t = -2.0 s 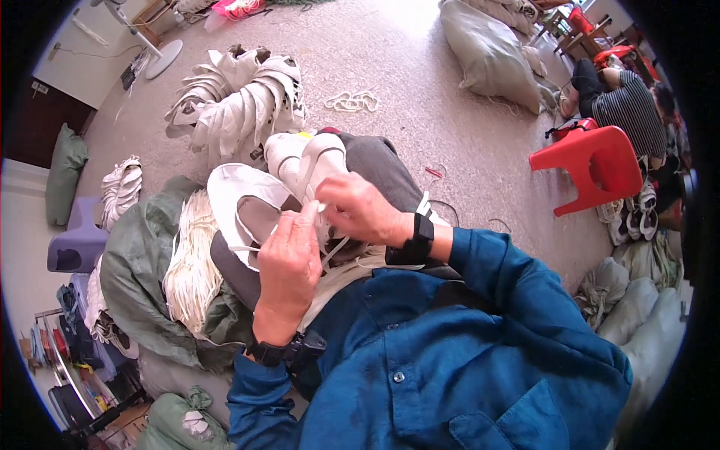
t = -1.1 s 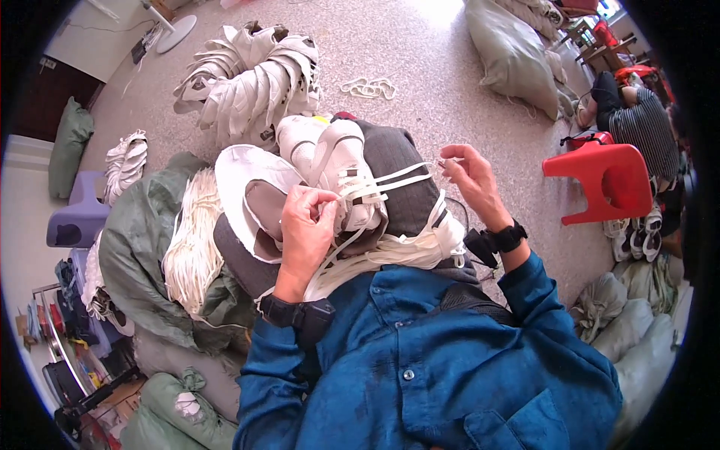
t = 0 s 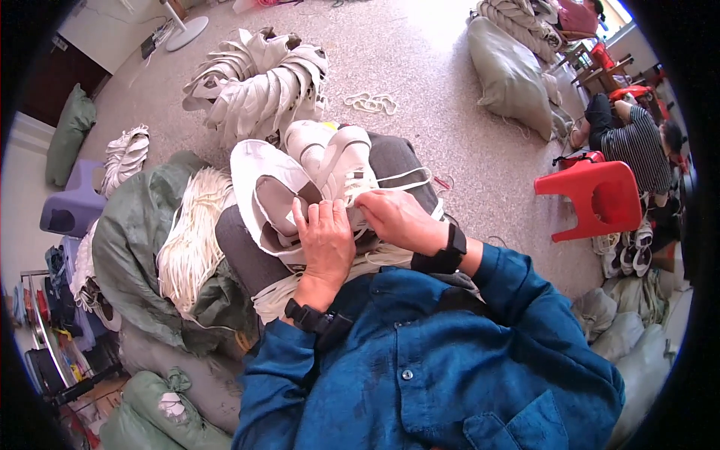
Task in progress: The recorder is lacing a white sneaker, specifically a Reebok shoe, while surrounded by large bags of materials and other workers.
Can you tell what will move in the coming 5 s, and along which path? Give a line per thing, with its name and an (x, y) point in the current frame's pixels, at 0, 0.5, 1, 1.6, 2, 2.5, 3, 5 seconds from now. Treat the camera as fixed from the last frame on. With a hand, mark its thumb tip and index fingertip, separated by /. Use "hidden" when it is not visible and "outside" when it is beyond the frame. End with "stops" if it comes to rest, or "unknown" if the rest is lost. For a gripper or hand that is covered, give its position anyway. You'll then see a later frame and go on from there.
flat white shoelace: (366, 192) (363, 201) (384, 208) (367, 209) (368, 210) (386, 201) (372, 206) (374, 233)
left hand: (342, 215)/(337, 201) (343, 214)/(337, 203) (345, 206)/(342, 194) (342, 207)/(342, 196) (347, 209)/(341, 200) (350, 222)/(352, 211) (361, 242)/(360, 226) (358, 214)/(362, 207)
right hand: (365, 211)/(361, 205) (377, 212)/(383, 212) (459, 205)/(459, 203) (392, 220)/(397, 211) (410, 219)/(412, 220) (461, 159)/(459, 184) (485, 181)/(476, 176) (395, 265)/(391, 263)

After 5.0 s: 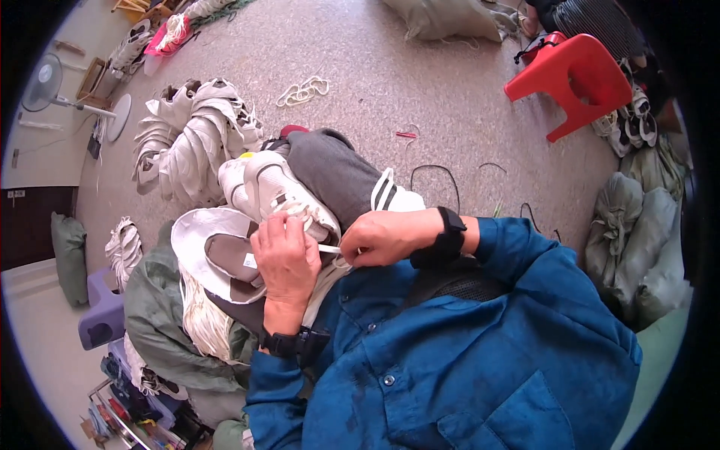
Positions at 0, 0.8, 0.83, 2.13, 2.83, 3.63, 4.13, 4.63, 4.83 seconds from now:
white sneaker upper: (287, 197) (283, 202) (283, 202) (279, 195) (281, 203) (284, 205) (271, 207) stops
flat white shoelace: (321, 245) (297, 226) (296, 226) (303, 212) (299, 224) (305, 226) (291, 236) (279, 241) (296, 227)
left hand: (301, 232)/(298, 225) (301, 269)/(299, 260) (317, 265)/(315, 255) (326, 219)/(322, 212) (311, 265)/(316, 268) (332, 265)/(331, 261) (330, 263)/(330, 264) (300, 234)/(311, 233) (292, 232)/(304, 232)
right hand: (358, 265)/(355, 262) (350, 196)/(349, 193) (346, 207)/(345, 204) (335, 210)/(337, 206) (337, 221)/(330, 204) (349, 216)/(353, 214) (336, 209)/(336, 210) (346, 214)/(344, 211) (336, 231)/(332, 219)

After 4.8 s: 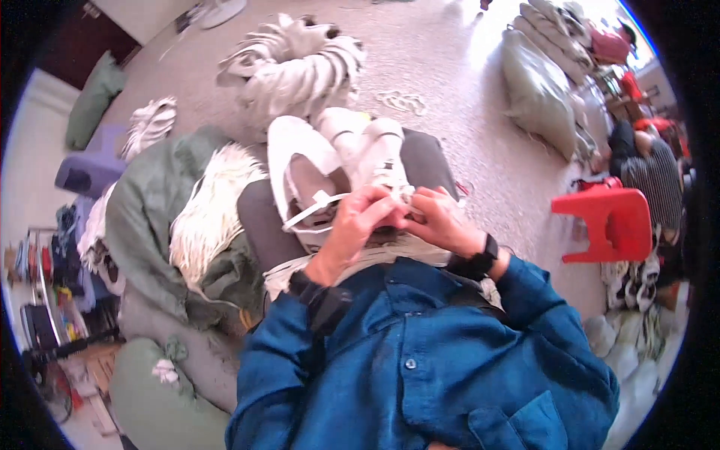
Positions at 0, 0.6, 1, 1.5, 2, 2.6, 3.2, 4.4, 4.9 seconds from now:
flat white shoelace: (394, 196) (391, 196) (396, 199) (385, 198) (404, 191) (408, 187) (398, 190) (396, 189) (400, 207)
left hand: (390, 197)/(398, 204) (379, 214)/(379, 200) (377, 206)/(383, 194) (362, 220)/(374, 200) (355, 215)/(360, 208) (364, 197)/(359, 199) (368, 200)/(366, 201) (368, 209)/(359, 201) (370, 206)/(363, 200)
right hand: (407, 223)/(410, 211) (412, 217)/(414, 201) (426, 210)/(425, 198) (397, 195)/(397, 186) (449, 164)/(435, 170) (464, 158)/(453, 167) (397, 224)/(383, 215) (408, 214)/(409, 220) (463, 212)/(463, 207)

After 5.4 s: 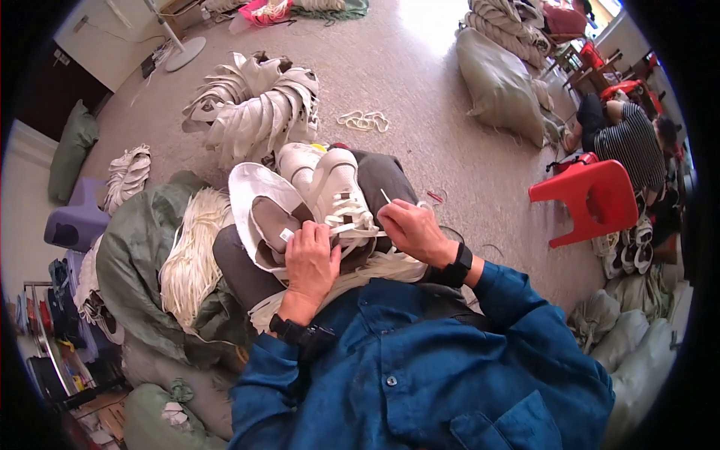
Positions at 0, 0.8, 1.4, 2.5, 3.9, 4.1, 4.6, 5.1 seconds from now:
white sneaker upper: (342, 202) (333, 202) (293, 214) (264, 228) (251, 229) (260, 208) (241, 223) (242, 219)
flat white shoelace: (354, 225) (326, 225) (284, 216) (320, 264) hidden hidden hidden hidden
stack of white sneaker uppers: (297, 163) (297, 163) (297, 163) (331, 199) (366, 173) (372, 177) (354, 164) (340, 169)
left hand: (338, 248)/(327, 231) (312, 244)/(302, 230) (321, 275)/(323, 262) (315, 273)/(305, 263) (301, 264)/(290, 220) (319, 250)/(309, 217) (314, 267)/(309, 214) (295, 214)/(300, 187)
right hand: (389, 225)/(382, 212) (377, 215)/(370, 214) (276, 171)/(270, 184) (324, 179)/(327, 177) (394, 132)/(384, 122) (407, 144)/(393, 142) (374, 137)/(357, 132) (374, 177)/(382, 139)

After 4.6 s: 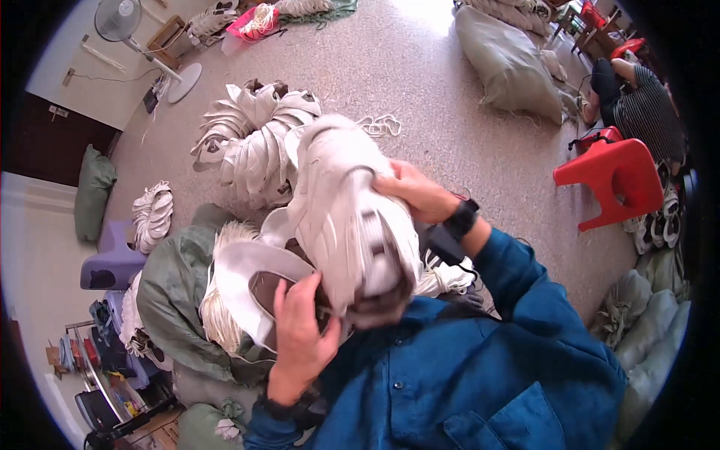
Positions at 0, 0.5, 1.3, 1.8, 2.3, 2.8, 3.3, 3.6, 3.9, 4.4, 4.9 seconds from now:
stack of white sneaker uppers: (353, 219) (343, 218) (347, 206) (346, 204) (351, 216) (353, 222) stops
flat white shoelace: hidden hidden hidden hidden hidden (395, 263) (416, 276) (406, 281) (444, 242) (420, 227) (422, 268)
left hand: (331, 315)/(318, 274) (310, 260)/(311, 233) (313, 196)/(322, 194) (353, 268)/(327, 229) (365, 277)/(381, 249) (374, 302)/(383, 282) (341, 306)/(349, 306) (394, 320)/(405, 298) (376, 305)/(384, 308) (212, 262)/(219, 256) (311, 325)/(304, 316)
right hand: (371, 181)/(356, 172) (376, 226)/(380, 183) (363, 267)/(326, 245) (357, 249)/(335, 225) (413, 296)/(411, 288) (409, 280)/(411, 276) (432, 272)/(432, 290) (438, 260)/(424, 277) (531, 184)/(516, 202) (573, 191)/(566, 222) (529, 165)/(519, 162)

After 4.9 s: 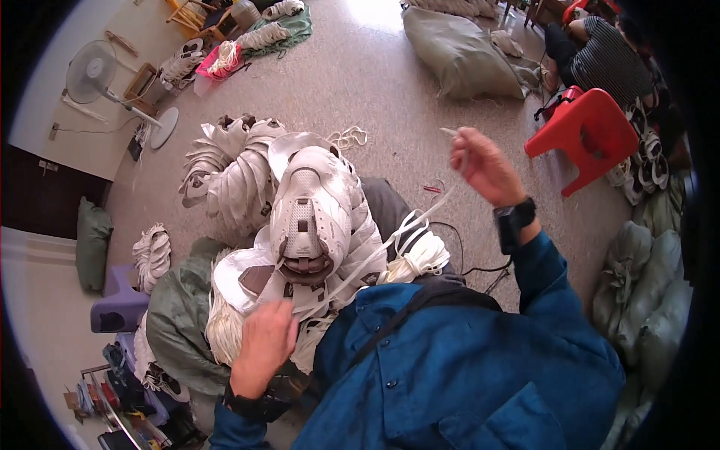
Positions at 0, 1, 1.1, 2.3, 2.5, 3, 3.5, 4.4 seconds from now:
stack of white sneaker uppers: (312, 216) (305, 202) (304, 201) (311, 194) (311, 188) (311, 209) (307, 213) (307, 213)
flat white shoelace: (382, 247) (358, 270) (361, 265) (323, 217) (322, 213) (269, 219) (316, 197) (374, 204)
left hand: (296, 318)/(289, 311) (331, 238)/(320, 215) (334, 238)/(321, 213) (320, 224)/(318, 220) (318, 221)/(312, 218) (217, 245)/(216, 252) (329, 266)/(340, 256) (328, 303)/(340, 303)
right hand: (469, 134)/(459, 135) (326, 211)/(331, 219) (327, 209)/(333, 217) (323, 219)/(352, 214) (325, 220)/(342, 212) (325, 209)/(332, 197) (328, 139)/(307, 127) (449, 80)/(438, 103)

